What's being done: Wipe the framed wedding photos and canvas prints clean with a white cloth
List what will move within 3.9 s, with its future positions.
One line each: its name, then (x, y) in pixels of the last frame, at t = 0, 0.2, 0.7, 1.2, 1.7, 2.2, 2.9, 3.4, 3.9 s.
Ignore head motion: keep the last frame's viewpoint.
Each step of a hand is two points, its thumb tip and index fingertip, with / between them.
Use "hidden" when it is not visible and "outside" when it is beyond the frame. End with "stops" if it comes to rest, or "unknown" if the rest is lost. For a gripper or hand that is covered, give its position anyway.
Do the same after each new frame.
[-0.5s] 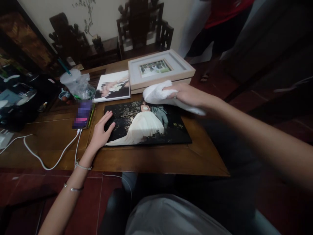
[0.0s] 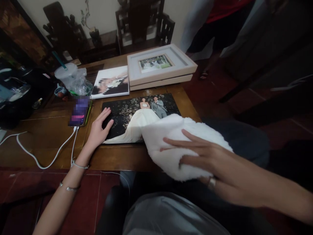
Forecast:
white cloth: (180, 145) (167, 113) (165, 128) (150, 100) (156, 147) (144, 99) (136, 105) (137, 136) (134, 101)
right hand: (200, 177)/(177, 177) (168, 122)/(161, 127) (171, 157)/(151, 151) (145, 104)/(138, 108) (160, 177)/(139, 170) (136, 105)/(130, 107) (131, 111)/(128, 116) (138, 164)/(121, 158) (124, 111)/(117, 108)

